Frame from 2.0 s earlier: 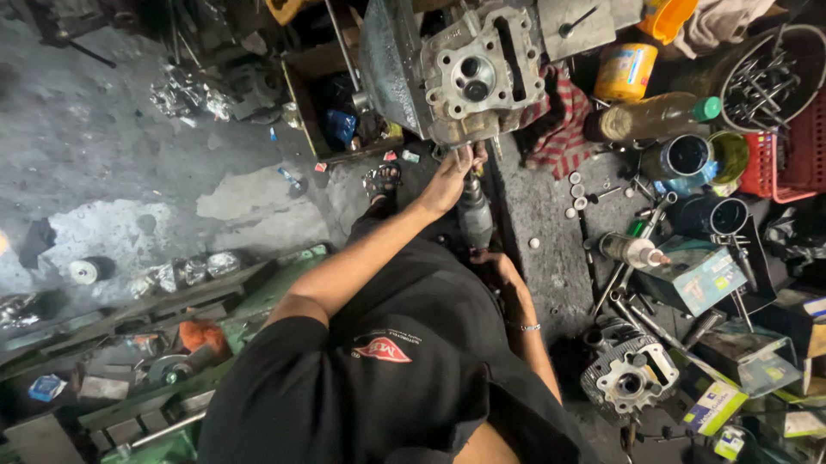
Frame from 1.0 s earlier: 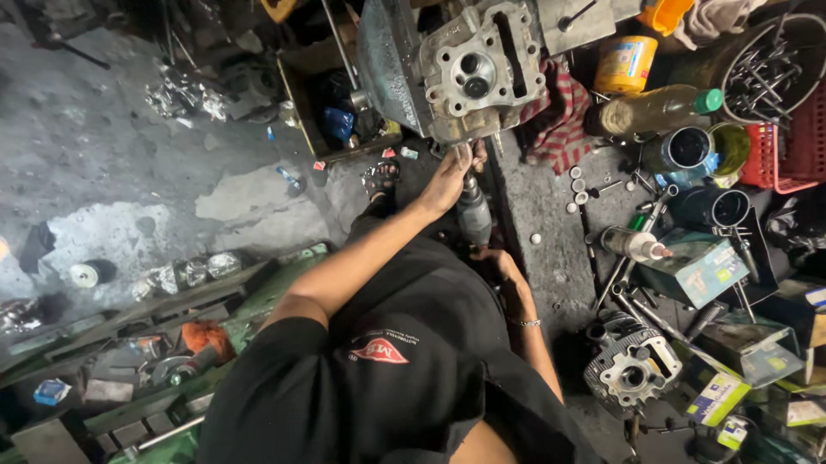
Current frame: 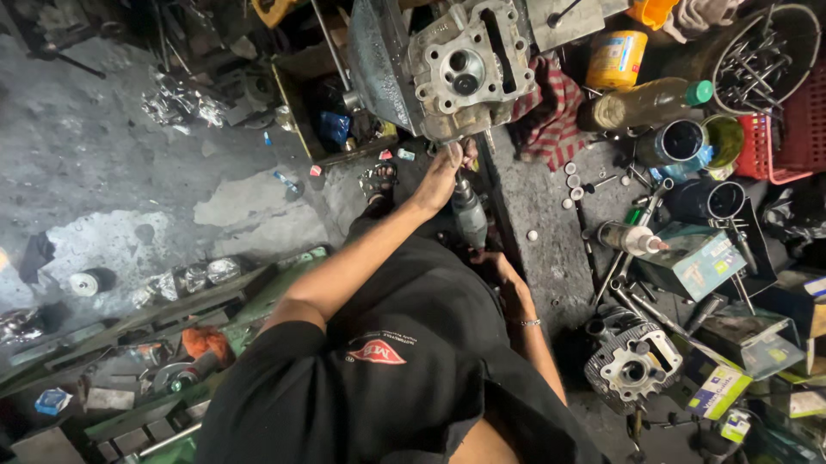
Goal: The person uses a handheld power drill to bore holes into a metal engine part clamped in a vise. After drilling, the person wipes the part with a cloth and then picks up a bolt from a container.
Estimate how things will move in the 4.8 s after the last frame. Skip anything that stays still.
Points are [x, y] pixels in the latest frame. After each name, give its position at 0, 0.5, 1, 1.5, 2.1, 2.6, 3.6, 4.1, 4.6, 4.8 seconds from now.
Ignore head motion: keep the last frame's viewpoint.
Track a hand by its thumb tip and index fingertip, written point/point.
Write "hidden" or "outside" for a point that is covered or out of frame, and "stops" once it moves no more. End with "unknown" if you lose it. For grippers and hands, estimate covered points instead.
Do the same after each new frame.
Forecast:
gray power drill: [470, 220] [470, 227] [465, 233] [459, 236] [463, 244] [472, 248] [475, 250] [489, 243] stops
long dark rod bit: [456, 161] [456, 168] [443, 153] [430, 166] [453, 163] [466, 175] [469, 170] [486, 157] [533, 147] [525, 143]
left hand: [456, 145]/[473, 154] [450, 142]/[461, 148] [434, 159]/[450, 167] [422, 193]/[443, 192] [442, 205]/[460, 207] [464, 210]/[480, 213] [514, 201]/[486, 225] [543, 211]/[507, 225] [555, 202]/[519, 219] [552, 189]/[528, 208]
right hand: [475, 257]/[468, 249] [470, 258]/[465, 263] [457, 262]/[462, 262] [456, 261]/[460, 251] [457, 266]/[456, 246] [466, 268]/[465, 254] [468, 274]/[462, 244] [480, 267]/[477, 241] [476, 272]/[482, 244] [473, 275]/[478, 244]

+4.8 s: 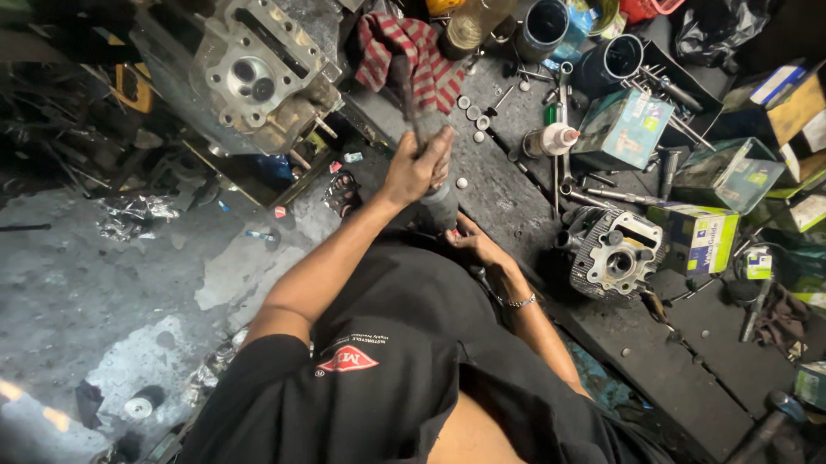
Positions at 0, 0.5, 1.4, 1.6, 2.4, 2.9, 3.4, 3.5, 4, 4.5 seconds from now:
gray power drill: [440, 208] [449, 206] [516, 147] [510, 139] stops
red striped cloth: [408, 63] [408, 63] [408, 63] [408, 63] [408, 63] [408, 63] [398, 56] [435, 58] [531, 177] [431, 205]
long dark rod bit: [410, 101] [437, 98] [487, 94] stops
dark-headed engine valve: [262, 89] [262, 89] [262, 89] [262, 89] [214, 54] [168, 21] [375, 236] [399, 235] [398, 76] hidden
left hand: [449, 132]/[440, 161] [456, 120]/[458, 152] [485, 169]/[484, 144] [416, 263]/[432, 253] [273, 131]/[282, 101] [132, 25]/outside [352, 250]/[355, 220] [381, 245]/[376, 223] [400, 83]/[384, 71] [432, 261]/[438, 225]
right hand: [449, 241]/[441, 210] [456, 242]/[455, 235] [512, 199]/[523, 187] [486, 171]/[498, 160] [382, 156]/[363, 129] [375, 152]/[360, 131] [429, 65]/[440, 54] [479, 50]/[487, 44] [640, 244]/[627, 222] [474, 255]/[482, 234]

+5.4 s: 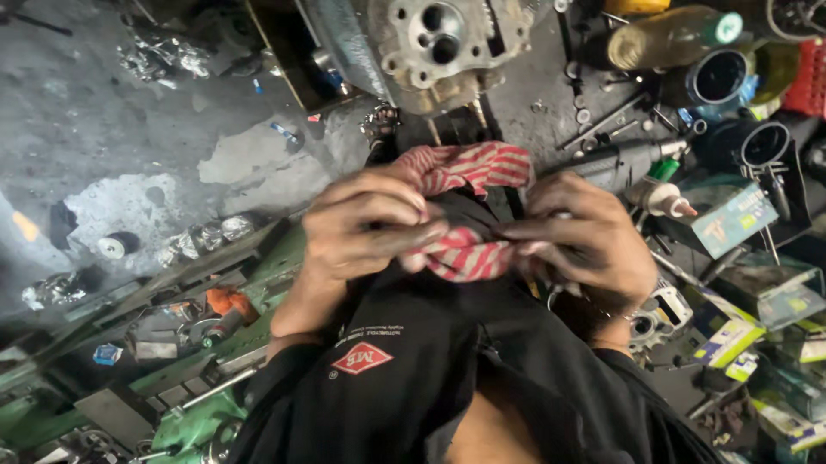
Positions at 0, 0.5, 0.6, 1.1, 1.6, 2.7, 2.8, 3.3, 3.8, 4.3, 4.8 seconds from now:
red striped cloth: [467, 219] [471, 250] [507, 229] [457, 113] [490, 159] [498, 170] [491, 145] [493, 168] [459, 191] [411, 196] [411, 223]
left hand: [434, 258]/[439, 231] [445, 285]/[467, 221] [461, 270]/[464, 226] [483, 227]/[468, 213] [474, 213]/[488, 174] [470, 213]/[485, 185] [472, 206]/[479, 183] [458, 219]/[474, 180] [447, 221]/[465, 174] [406, 226]/[416, 208] [339, 228]/[379, 218]
right hand: [527, 262]/[510, 223] [518, 276]/[516, 246] [566, 227]/[555, 183] [447, 117]/[464, 65] [526, 100]/[524, 73] [549, 127]/[527, 82] [539, 109]/[499, 55] [523, 114]/[504, 97] [511, 232]/[525, 226] [444, 255]/[423, 200] [479, 273]/[475, 238]

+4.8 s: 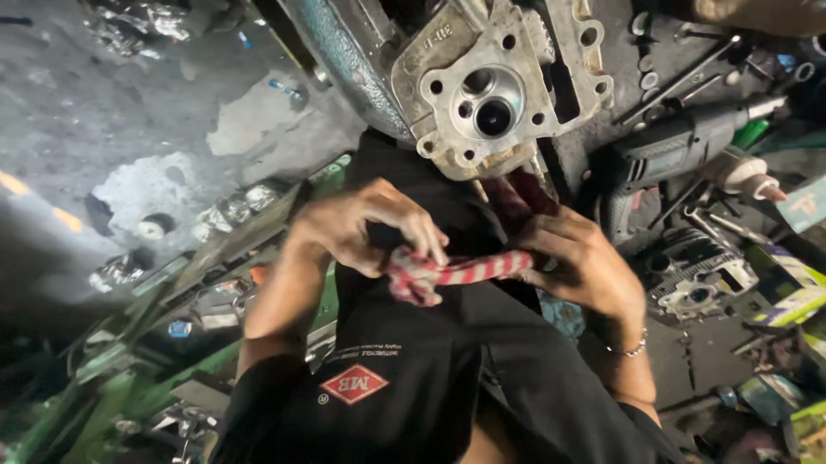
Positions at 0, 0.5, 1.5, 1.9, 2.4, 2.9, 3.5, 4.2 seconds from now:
red striped cloth: [458, 269] [495, 254] [513, 271] [504, 224] [582, 270] [629, 261] [677, 254] [601, 255]
left hand: [381, 279]/[420, 256] [308, 310]/[341, 293] [511, 268]/[538, 241] [511, 260]/[538, 238] [514, 212]/[542, 199] [513, 200]/[551, 200] [491, 181]/[539, 199] [521, 246]/[553, 267]
right hand: [526, 277]/[521, 243] [599, 260]/[574, 235] [559, 335]/[524, 336] [526, 265]/[520, 208] [604, 299]/[615, 280] [596, 266]/[603, 239] [605, 263]/[598, 255] [586, 254]/[590, 215]

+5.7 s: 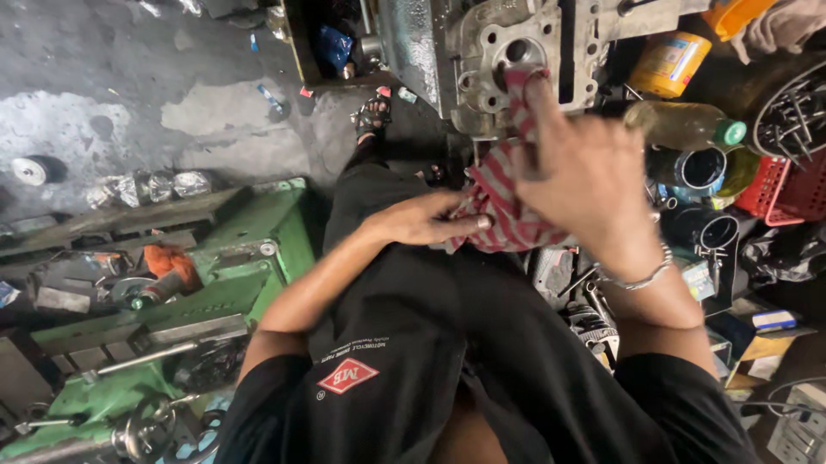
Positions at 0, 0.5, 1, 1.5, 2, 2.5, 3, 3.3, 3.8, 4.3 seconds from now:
red striped cloth: [510, 193] [536, 199] [523, 199] [468, 213] [500, 250] [551, 250] [571, 263] [537, 288] [471, 268] [474, 258]
left hand: [484, 226]/[470, 218] [476, 229]/[477, 229] [475, 232]/[469, 229] [435, 236]/[458, 166] [480, 255]/[483, 243] [530, 241]/[580, 218] [558, 167]/[559, 165] [551, 102]/[575, 107] [554, 95]/[580, 95] [549, 84]/[577, 70]
right hand: [524, 150]/[543, 77] [572, 161]/[549, 137] [546, 139]/[549, 94] [472, 264]/[468, 203] [520, 306]/[521, 283] [506, 251]/[506, 215] [536, 287]/[559, 244] [507, 299]/[534, 250] [448, 298]/[466, 247] [457, 288]/[476, 238]

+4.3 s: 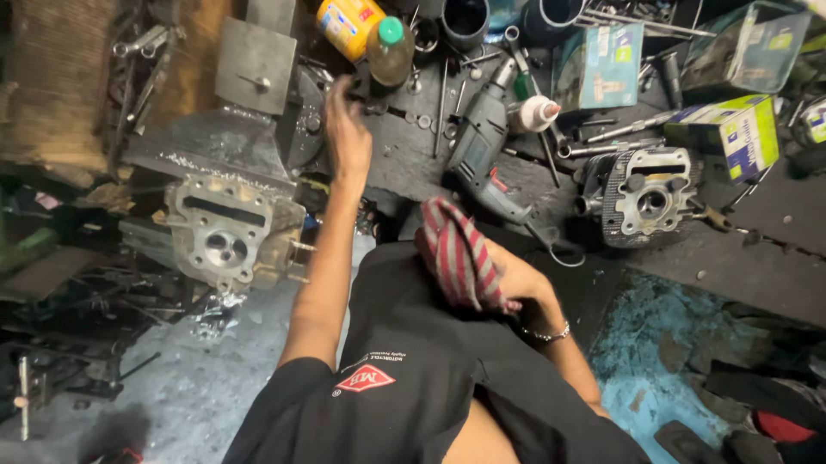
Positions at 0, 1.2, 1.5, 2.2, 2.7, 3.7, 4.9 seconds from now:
red striped cloth: [458, 258] [499, 186] [422, 195] [452, 204] [457, 205] stops
left hand: [354, 107]/[349, 81] [459, 184]/[476, 169] [375, 190]/[386, 177] [397, 193]/[402, 187] [400, 192]/[404, 188] [393, 195]/[398, 189] [402, 196]/[404, 194]
right hand: [470, 293]/[447, 242] [472, 189]/[468, 148] [457, 215]/[439, 198] outside outside [503, 4]/outside outside

